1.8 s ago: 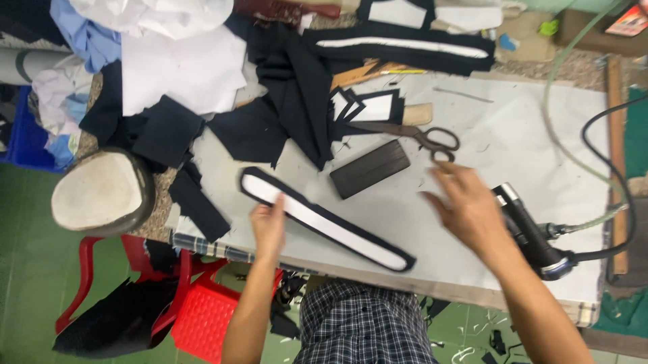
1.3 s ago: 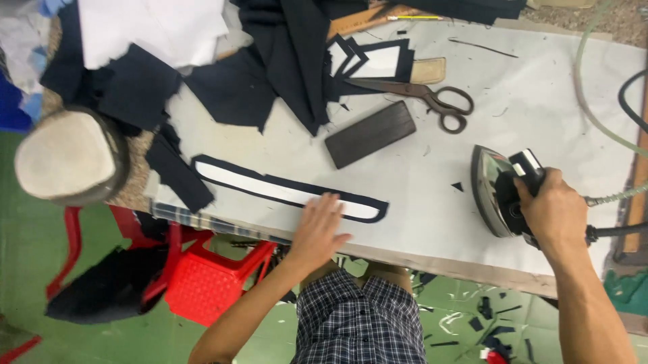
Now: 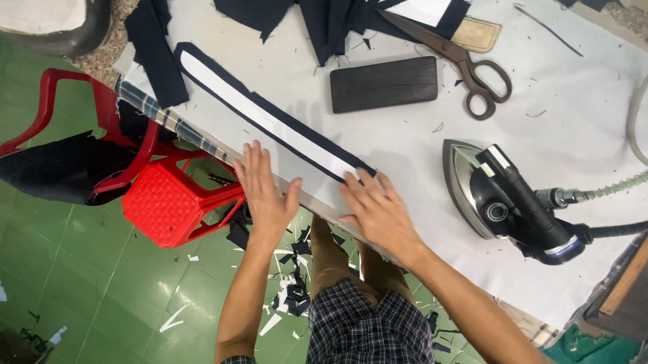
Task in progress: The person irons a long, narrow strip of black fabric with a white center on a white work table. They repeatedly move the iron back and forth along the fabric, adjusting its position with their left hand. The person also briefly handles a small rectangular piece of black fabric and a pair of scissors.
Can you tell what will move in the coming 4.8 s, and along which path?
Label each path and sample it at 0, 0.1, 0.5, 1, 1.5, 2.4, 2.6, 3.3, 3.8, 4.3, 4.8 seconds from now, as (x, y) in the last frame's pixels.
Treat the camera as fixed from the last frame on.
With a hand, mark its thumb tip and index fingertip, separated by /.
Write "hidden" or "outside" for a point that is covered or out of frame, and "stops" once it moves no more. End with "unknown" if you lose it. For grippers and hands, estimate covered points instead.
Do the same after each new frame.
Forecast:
long black fabric strip with white center: (275, 124) (273, 124) (307, 146) (304, 142) (302, 144) (301, 142) (302, 141) (309, 139) (309, 139) (303, 142) (300, 142)
steam iron: (509, 200) (509, 200) (509, 200) (509, 200) (509, 200) (456, 217) (456, 222) (460, 229) (459, 227) (458, 228) (438, 198)
left hand: (301, 179)/(266, 148) (295, 174)/(262, 147) (377, 217)/(380, 202) (377, 204)/(392, 195) (388, 227)/(392, 205) (390, 227)/(393, 207) (389, 227)/(393, 207) (366, 159)/(367, 143) (377, 132)/(387, 126) (386, 183)/(392, 162) (371, 214)/(371, 185)
right hand: (335, 217)/(338, 185) (330, 217)/(335, 177) (405, 222)/(408, 203) (391, 222)/(392, 203) (488, 244)/(545, 212) (430, 216)/(455, 190) (426, 227)/(450, 204) (434, 240)/(447, 220) (433, 238)/(446, 217) (432, 236)/(446, 216) (412, 204)/(426, 185)

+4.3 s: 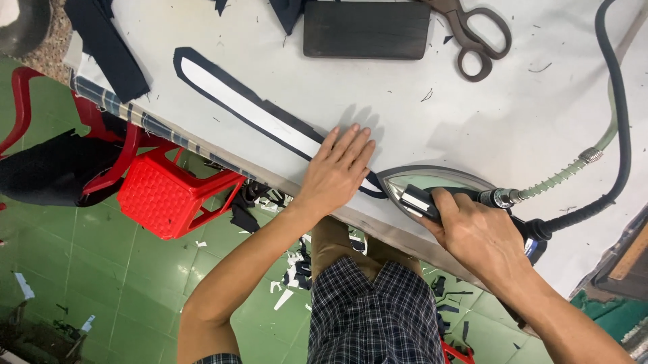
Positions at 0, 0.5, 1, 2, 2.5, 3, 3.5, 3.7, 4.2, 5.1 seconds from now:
long black fabric strip with white center: (276, 128) (275, 127) (270, 126) (270, 128) (262, 125) (266, 124) (266, 124) (266, 124) (269, 127) (266, 122)
steam iron: (454, 207) (429, 177) (425, 176) (397, 160) (377, 157) stops
large crumpled black fabric piece: (287, 12) (287, 12) (287, 12) (287, 12) (287, 12) outside outside stops
left hand: (371, 165)/(376, 141) (360, 198)/(358, 167) (354, 201)/(354, 173) (326, 172)/(319, 148) (305, 153)/(301, 140) outside (347, 61)/(364, 20) (283, 18)/outside (252, 125)/(247, 108) (294, 141)/(296, 120)
right hand: (425, 219)/(439, 196) (400, 188)/(416, 165) (401, 190)/(411, 164) (366, 177)/(389, 148) (345, 176)/(363, 154) (339, 173)/(356, 152) (341, 176)/(357, 151) (341, 183)/(357, 149) (333, 183)/(350, 142) (344, 179)/(350, 142)

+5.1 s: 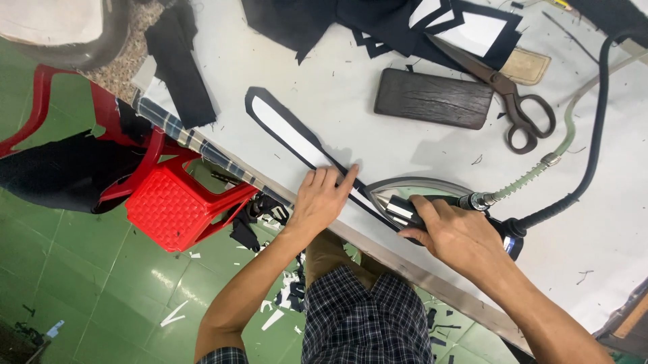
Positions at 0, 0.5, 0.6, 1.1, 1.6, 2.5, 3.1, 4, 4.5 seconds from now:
steam iron: (441, 214) (416, 189) (414, 193) (415, 193) (409, 193) (393, 178) stops
left hand: (350, 185)/(355, 167) (349, 203)/(345, 178) (348, 202)/(344, 179) (318, 166)/(323, 150) (325, 166)/(336, 155) (318, 182)/(316, 166) (292, 162)/(291, 151) (293, 165)/(287, 143) (294, 156)/(299, 139)
right hand: (407, 232)/(414, 198) (389, 199)/(396, 177) (389, 205)/(394, 182) (386, 203)/(394, 184) (375, 206)/(384, 175) (358, 191)/(374, 171) stops

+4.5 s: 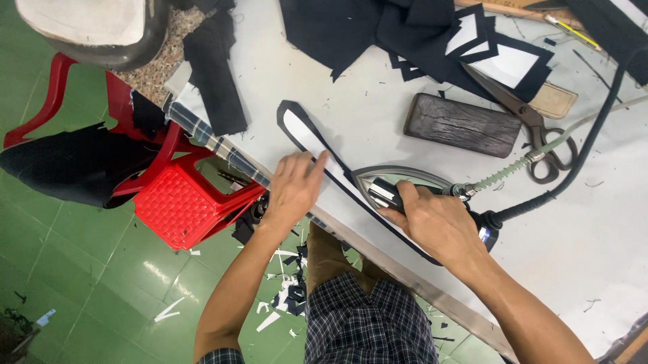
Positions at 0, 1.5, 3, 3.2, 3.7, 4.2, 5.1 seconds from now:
steam iron: (423, 203) (389, 180) (360, 153) (359, 151) (347, 140) (345, 138) (332, 119)
left hand: (320, 171)/(327, 155) (321, 168)/(320, 147) (297, 140)/(299, 135) (302, 141)/(297, 127) (301, 152)/(296, 129) (292, 134)/(289, 112) (294, 149)/(289, 120)
right hand: (387, 213)/(403, 193) (361, 181)/(379, 163) (334, 156)/(350, 140) (332, 155)/(350, 139) (323, 141)/(341, 125) (318, 140)/(338, 126) (301, 121)/(328, 98)

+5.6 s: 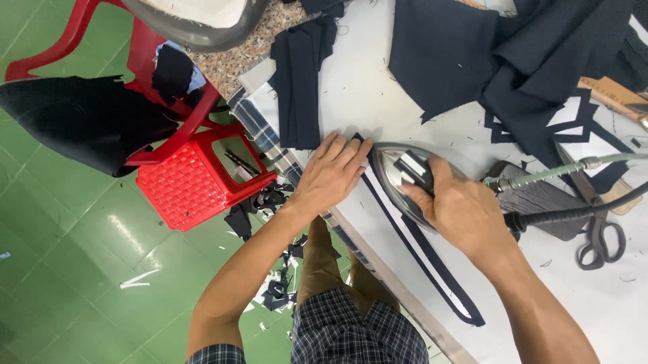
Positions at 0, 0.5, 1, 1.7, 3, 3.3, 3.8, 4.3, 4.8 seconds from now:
long black fabric strip with white center: (407, 233) (410, 234) (405, 226) (405, 227) (413, 246) stops
steam iron: (437, 188) (439, 183) (428, 167) (426, 160) (419, 174) stops
dark rectangular wooden block: (538, 200) (538, 200) (538, 200) (538, 200) (526, 249) (524, 244) (523, 244) (525, 249) (502, 279)
left hand: (365, 166)/(372, 141) (372, 186)/(370, 148) (367, 189)/(362, 146) (444, 279)/(442, 258) (483, 247)/(488, 218) (442, 239)/(444, 213) (439, 244)/(441, 221) (507, 273)/(510, 247) (454, 284)/(480, 292)
right hand: (404, 193)/(435, 171) (408, 184)/(435, 166) (398, 173)/(424, 155) (379, 166)/(402, 157) (381, 162)/(404, 154) (383, 163)/(405, 154) (381, 163)/(404, 153) (379, 166)/(402, 153) (373, 169)/(408, 150)

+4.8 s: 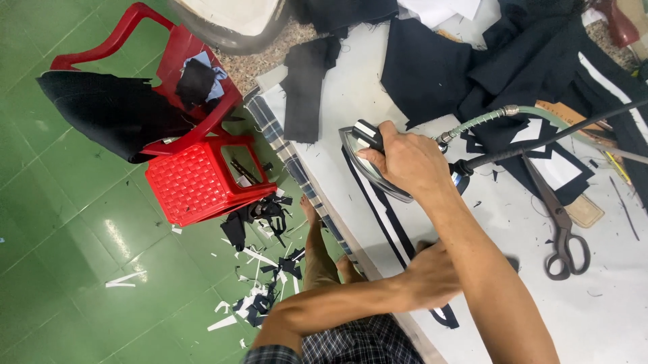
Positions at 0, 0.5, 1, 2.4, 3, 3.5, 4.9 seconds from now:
steam iron: (398, 161) (403, 161) (404, 160) (470, 258) (460, 250) (451, 241) (446, 250)
dark rectangular wooden block: (466, 259) (308, 219) (290, 172) (367, 147) (367, 145) (365, 144) (377, 115)
left hand: (428, 274)/(450, 281) (306, 229)/(320, 211) (278, 161)/(298, 164) (349, 164)/(380, 140) (352, 168)/(379, 138) (351, 165)/(378, 137) (347, 140)/(374, 98)
right hand: (361, 152)/(391, 141) (364, 149)/(386, 136) (362, 151)/(384, 142) (439, 255)/(456, 239) (427, 244)/(440, 232) (423, 237)/(436, 223) (420, 245)/(434, 237)

